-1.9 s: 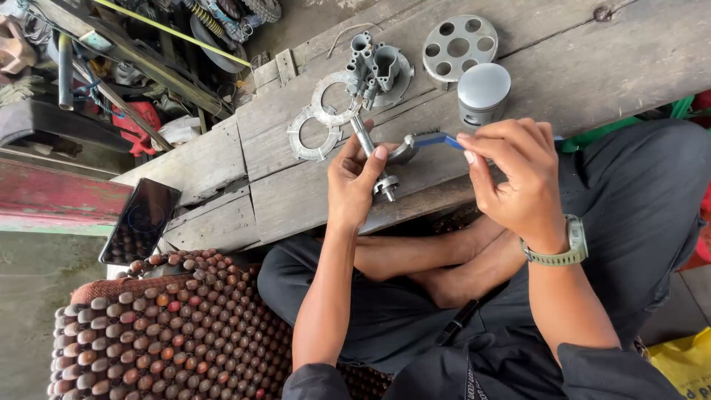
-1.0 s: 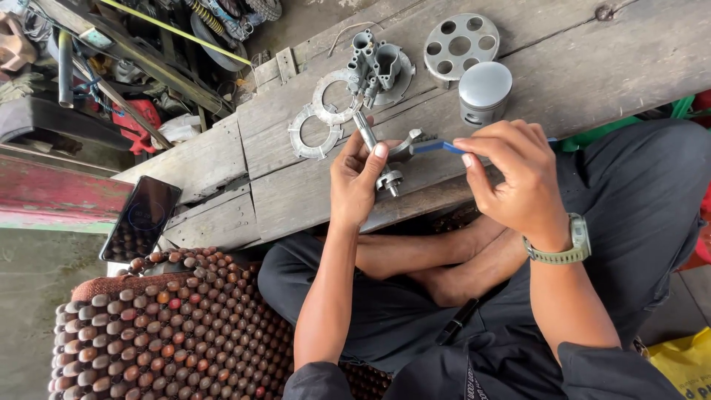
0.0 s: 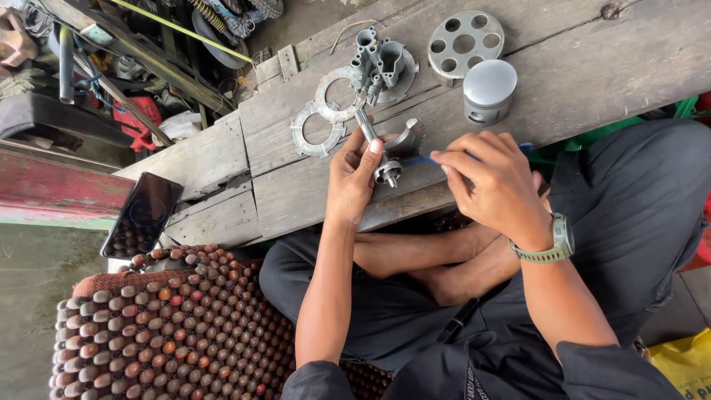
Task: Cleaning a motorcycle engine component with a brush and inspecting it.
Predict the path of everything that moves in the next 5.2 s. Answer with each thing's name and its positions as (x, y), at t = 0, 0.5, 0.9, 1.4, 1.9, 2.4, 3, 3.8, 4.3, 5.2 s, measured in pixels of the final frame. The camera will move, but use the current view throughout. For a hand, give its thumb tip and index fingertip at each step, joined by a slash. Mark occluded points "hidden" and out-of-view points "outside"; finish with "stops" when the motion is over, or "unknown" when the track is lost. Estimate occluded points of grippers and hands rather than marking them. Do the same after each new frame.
metal shaft with sector gear: (386, 151) (385, 151) (386, 152) (388, 153) (394, 158) (396, 161) (400, 158) stops
blue-handled brush: (461, 157) (467, 147) (470, 149) (470, 158) (456, 168) (457, 162) (467, 159) (461, 164) (465, 160) (487, 130)
left hand: (374, 144)/(370, 120) (374, 145)/(370, 120) (377, 146)/(370, 117) (377, 143)/(368, 118) (390, 142)/(375, 124) (384, 133)/(365, 133) (376, 127)/(391, 129) (384, 144)/(393, 130) stops
right hand: (447, 157)/(437, 163) (458, 151)/(443, 151) (459, 149)/(443, 146) (460, 157)/(464, 155) (441, 169)/(443, 167) (443, 163)/(444, 160) (451, 160)/(457, 159) (459, 167)/(449, 170) (467, 164)/(463, 155) (502, 137)/(521, 104)

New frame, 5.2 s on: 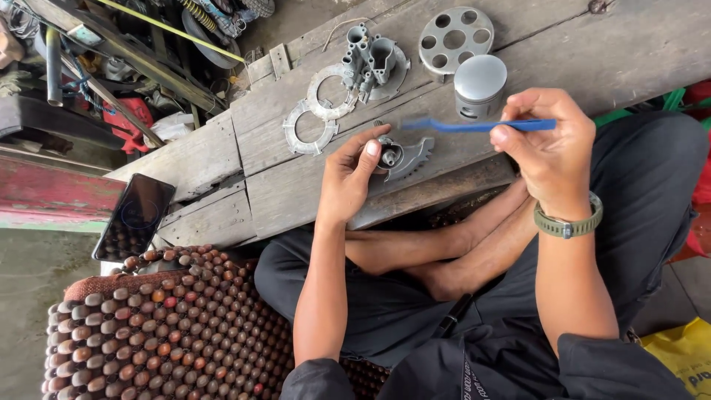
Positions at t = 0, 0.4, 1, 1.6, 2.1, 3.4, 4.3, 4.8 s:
blue-handled brush: (480, 127) (497, 125) (461, 136) (479, 127) (476, 130) (467, 136) stops
right hand: (495, 133)/(513, 101) (525, 118)/(522, 106) (471, 127)/(473, 122) (503, 112)/(503, 109) (500, 114)/(501, 113) (481, 125)/(485, 122) (492, 122)/(493, 126) (479, 126)/(486, 130)

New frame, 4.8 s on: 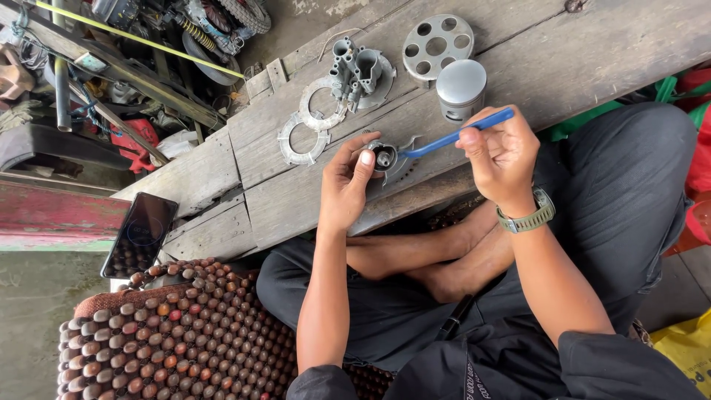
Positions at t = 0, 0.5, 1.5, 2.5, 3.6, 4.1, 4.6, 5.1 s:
right hand: (464, 127)/(471, 130) (461, 130)/(469, 131) (469, 123)/(474, 128) (468, 125)/(475, 121) (462, 128)/(483, 118) (468, 124)/(485, 118) (475, 120)/(492, 110) (477, 118)/(494, 101)

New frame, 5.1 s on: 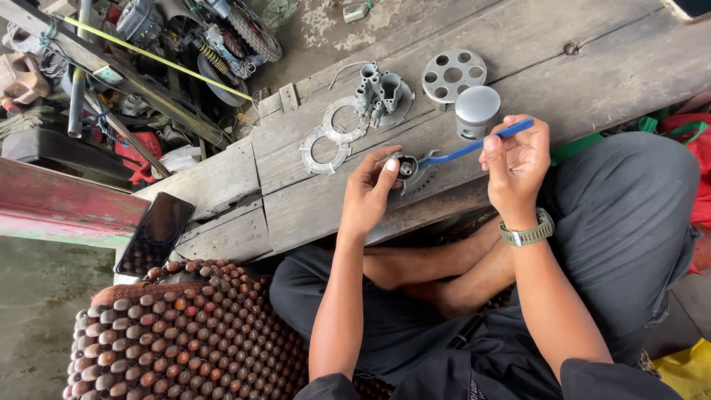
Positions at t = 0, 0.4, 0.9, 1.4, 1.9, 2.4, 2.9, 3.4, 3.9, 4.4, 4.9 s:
blue-handled brush: (473, 147) (474, 145) (472, 148) (474, 150) (471, 153) (468, 160) (467, 163) (465, 166) (476, 161) stops
left hand: (396, 162)/(400, 147) (393, 166)/(397, 150) (392, 165)/(397, 152) (390, 168)/(397, 152) (390, 172)/(395, 153) stops
right hand: (492, 135)/(507, 121) (492, 134)/(508, 119) (490, 136)/(507, 119) (488, 138)/(511, 126) (482, 142)/(505, 130) (473, 153)/(498, 143) (473, 154)/(498, 145) (471, 158)/(497, 146) (488, 148)/(513, 143) (486, 148)/(511, 143) (487, 149)/(504, 149)

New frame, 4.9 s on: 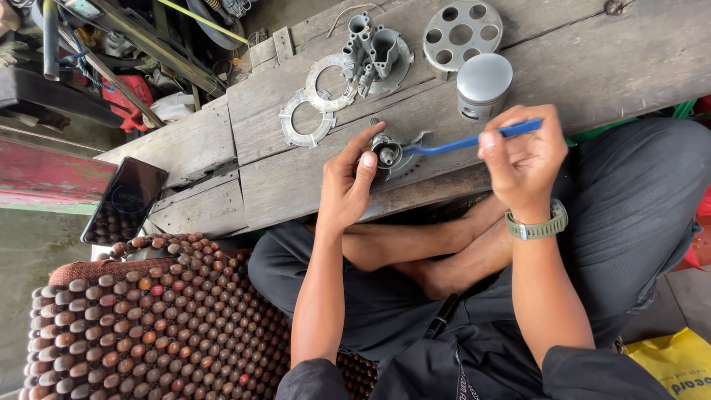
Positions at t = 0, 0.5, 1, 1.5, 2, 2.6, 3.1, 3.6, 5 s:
right hand: (486, 126)/(507, 127) (491, 124)/(505, 128) (482, 127)/(497, 131) (498, 119)/(508, 128) (486, 124)/(500, 131) (481, 126)/(496, 132) (482, 125)/(495, 130) (497, 121)/(507, 127) (496, 124)/(518, 120)

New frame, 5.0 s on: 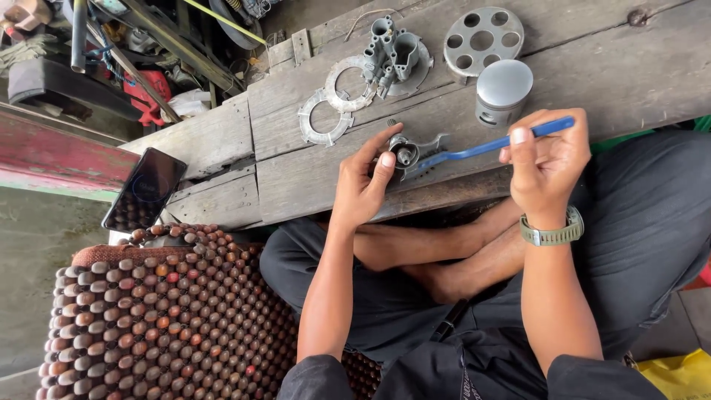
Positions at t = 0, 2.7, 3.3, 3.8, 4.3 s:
metal shaft with sector gear: (410, 154) (415, 139) (409, 142) stops
blue-handled brush: (492, 146) (484, 136) (477, 141) stops
right hand: (514, 129)/(537, 126) (510, 114)/(516, 122) (499, 124)/(506, 129) (497, 126)/(507, 128) (488, 130)/(504, 131)

